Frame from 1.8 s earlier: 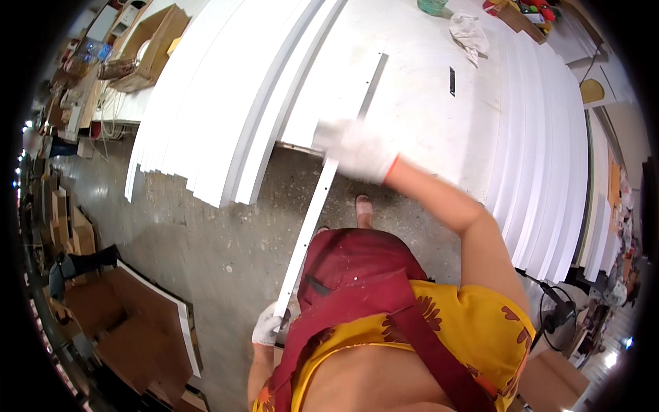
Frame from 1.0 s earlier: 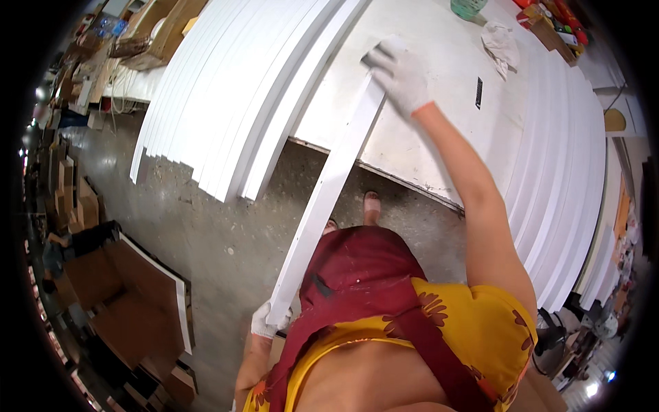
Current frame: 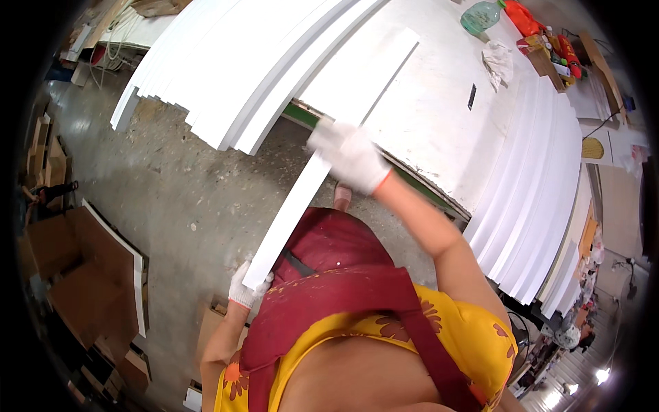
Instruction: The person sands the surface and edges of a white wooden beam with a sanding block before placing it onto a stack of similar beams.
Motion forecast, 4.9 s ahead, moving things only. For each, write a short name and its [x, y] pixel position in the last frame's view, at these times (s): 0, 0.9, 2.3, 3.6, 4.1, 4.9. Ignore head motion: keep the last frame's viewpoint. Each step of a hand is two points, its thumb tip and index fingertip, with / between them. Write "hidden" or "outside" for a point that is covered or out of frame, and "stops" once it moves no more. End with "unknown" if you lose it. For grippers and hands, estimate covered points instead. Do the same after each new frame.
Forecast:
white wooden beam: [321, 165] [335, 142] [298, 179] [285, 185] [275, 197] [261, 190]
gray sanding block: [319, 134] [421, 30] [226, 248] [232, 231] [212, 272] [214, 244]
left hand: [244, 261]/[261, 258] [240, 265]/[259, 264] [223, 254]/[247, 241] [227, 256]/[250, 241] [259, 266]/[250, 237] [227, 246]/[231, 221]
right hand: [325, 155]/[315, 142] [419, 33]/[425, 29] [256, 263]/[232, 257] [254, 254]/[234, 242] [239, 288]/[212, 282] [237, 258]/[211, 246]

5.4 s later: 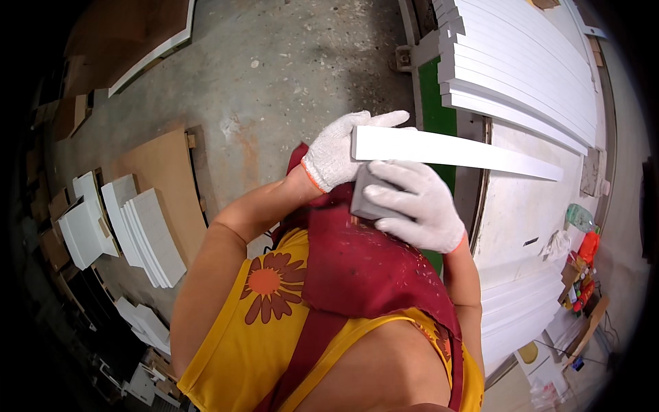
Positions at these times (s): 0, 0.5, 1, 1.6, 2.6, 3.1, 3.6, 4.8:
white wooden beam: [458, 151] [447, 158] [473, 163] [444, 160] [432, 159] [413, 142] [447, 150] [466, 154]
gray sanding block: [371, 193] [484, 138] [427, 146] [545, 190] [546, 176] [495, 142] [470, 156] [451, 154]
left hand: [373, 121]/[406, 118] [360, 167]/[371, 153] [362, 185]/[377, 160] [319, 184]/[324, 159] [316, 191]/[325, 185] [304, 147]/[303, 166] [324, 159]/[325, 173] [374, 169]/[379, 183]
right hand: [380, 224]/[369, 190] [468, 150]/[476, 140] [405, 156]/[417, 139] [542, 187]/[544, 186] [543, 183]/[545, 172] [494, 146]/[487, 130] [450, 175]/[455, 163] [436, 176]/[436, 162]

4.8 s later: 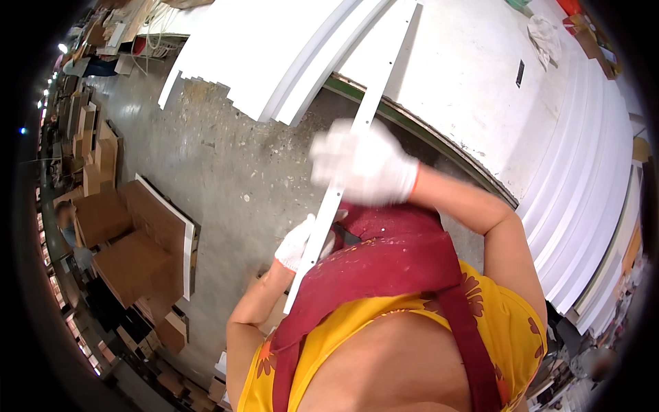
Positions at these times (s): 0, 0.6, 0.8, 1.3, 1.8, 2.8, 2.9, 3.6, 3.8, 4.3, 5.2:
white wooden beam: [364, 115] [354, 124] [355, 124] [354, 134] [368, 108] [378, 10] [380, 4] outside outside outside outside
gray sanding block: [325, 154] [309, 218] [321, 200] [411, 14] [446, 43] [449, 64] [449, 64] [450, 65] [450, 66] [451, 65] [461, 62]
left hand: [316, 216]/[338, 215] [296, 226]/[315, 217] [296, 262]/[311, 255] [320, 291]/[327, 281] [334, 242]/[313, 228] [316, 119]/[315, 77] [318, 97]/[318, 57] [326, 63]/[323, 37] [323, 69]/[324, 43] [331, 53]/[324, 27] [328, 46]/[324, 21]
right hand: [336, 181]/[324, 175] [329, 243]/[315, 236] [340, 224]/[325, 213] [420, 20]/[422, 8] [458, 45]/[464, 34] [455, 66]/[465, 52] [453, 66]/[464, 51] [455, 67]/[464, 51] [454, 68]/[462, 52] [455, 68]/[463, 51] [462, 66]/[465, 46]

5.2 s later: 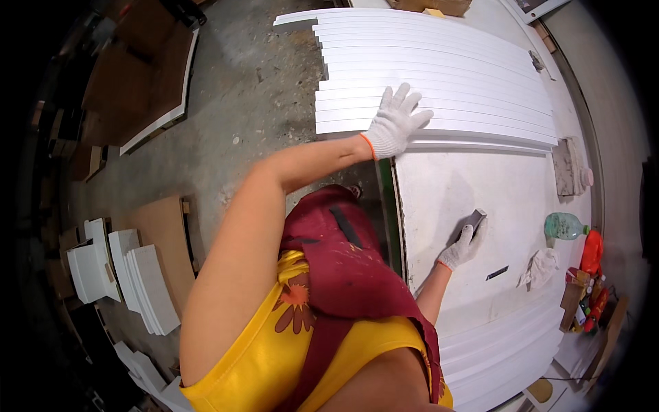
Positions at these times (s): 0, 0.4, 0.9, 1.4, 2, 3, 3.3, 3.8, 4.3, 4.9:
gray sanding block: [471, 224] [460, 217] [450, 223] [414, 320] [424, 315] [464, 310] stops
white wooden beam: hidden hidden hidden hidden hidden hidden [459, 375] [470, 374] [485, 341] [417, 260]
left hand: [410, 129]/[430, 113] [433, 147]/[442, 134] [429, 170]/[437, 158] [399, 292]/[401, 294] [428, 320]/[424, 328] [431, 346]/[458, 336] [403, 368]/[428, 365] [402, 374]/[419, 364] [418, 344]/[430, 335] [262, 240]/[297, 234]
right hand: [468, 229]/[485, 219] [461, 222]/[478, 215] [455, 234]/[469, 232] [418, 344]/[435, 334] [417, 331]/[434, 339] [364, 410]/outside [361, 406]/[362, 411] [380, 392]/[393, 402] [405, 357]/[406, 340] [418, 260]/[412, 236]

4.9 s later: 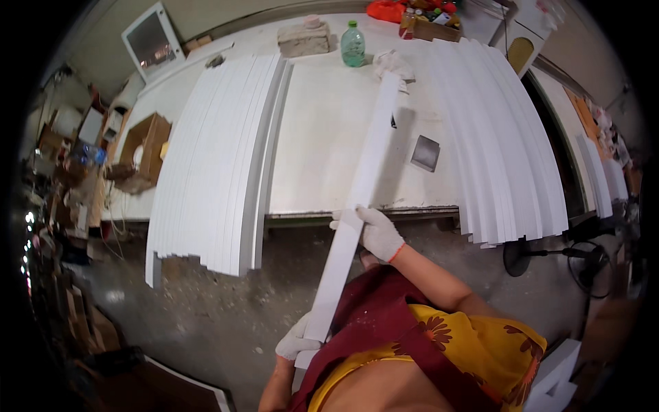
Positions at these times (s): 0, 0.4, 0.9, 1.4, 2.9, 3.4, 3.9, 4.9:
white wooden beam: [358, 206] [331, 209] [332, 196] [334, 200] [337, 194] [335, 197] [337, 193] [335, 204]
black utility blade: [393, 122] [393, 122] [382, 115] [328, 187] [353, 98] [345, 98] [320, 217] [317, 220]
left hand: [322, 345]/[327, 313] [320, 332]/[324, 307] [314, 309]/[324, 305] [319, 306]/[326, 305] [318, 316]/[327, 315] [321, 320]/[328, 318] [321, 315]/[329, 312] [324, 313]/[331, 314]
right hand: [359, 205]/[339, 209] [365, 179]/[367, 181] [386, 118]/[387, 114] [334, 191]/[332, 191] [362, 105]/[357, 102] [352, 100]/[347, 96] [335, 224]/[327, 224] [334, 218]/[326, 218]

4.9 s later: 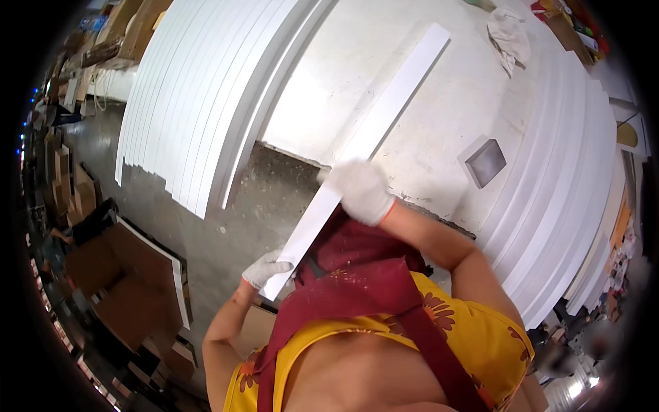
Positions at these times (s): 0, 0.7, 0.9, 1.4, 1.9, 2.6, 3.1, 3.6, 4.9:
white wooden beam: [355, 154] [348, 167] [345, 168] [347, 168] [344, 170] [340, 170] stops
black utility blade: [322, 175] [310, 207] [377, 107] [290, 250] [281, 258] [308, 210] [301, 255] [293, 259] [316, 207]
left hand: [290, 265]/[297, 263] [311, 236]/[324, 229] [278, 241]/[308, 235] [283, 238]/[303, 226] [288, 226]/[314, 212] [287, 223]/[310, 210] [290, 224]/[309, 210] [288, 223]/[307, 208] [285, 227]/[304, 211]
right hand: [345, 175]/[336, 170] [332, 204]/[318, 197] [386, 127]/[373, 109] [307, 249]/[295, 241] [299, 257]/[284, 254] [320, 217]/[304, 212] [314, 248]/[298, 250] [308, 253]/[293, 253] [323, 213]/[309, 210]

